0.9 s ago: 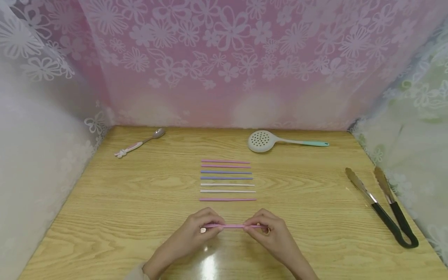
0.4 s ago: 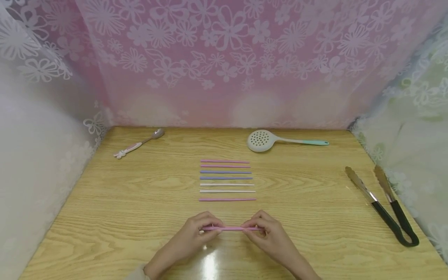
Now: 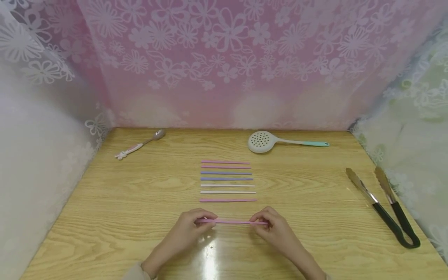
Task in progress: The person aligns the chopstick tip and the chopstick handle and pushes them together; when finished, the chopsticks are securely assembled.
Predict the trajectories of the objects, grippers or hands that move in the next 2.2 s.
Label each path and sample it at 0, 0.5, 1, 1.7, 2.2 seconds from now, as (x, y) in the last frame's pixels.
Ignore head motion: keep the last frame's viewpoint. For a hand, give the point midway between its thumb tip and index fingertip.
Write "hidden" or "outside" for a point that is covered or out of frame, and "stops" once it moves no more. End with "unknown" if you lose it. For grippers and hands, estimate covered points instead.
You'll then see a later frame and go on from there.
pink chopstick: (233, 222) (231, 213) (229, 209) stops
left hand: (221, 222) (213, 214) (211, 209) stops
right hand: (255, 225) (258, 215) (253, 208) stops

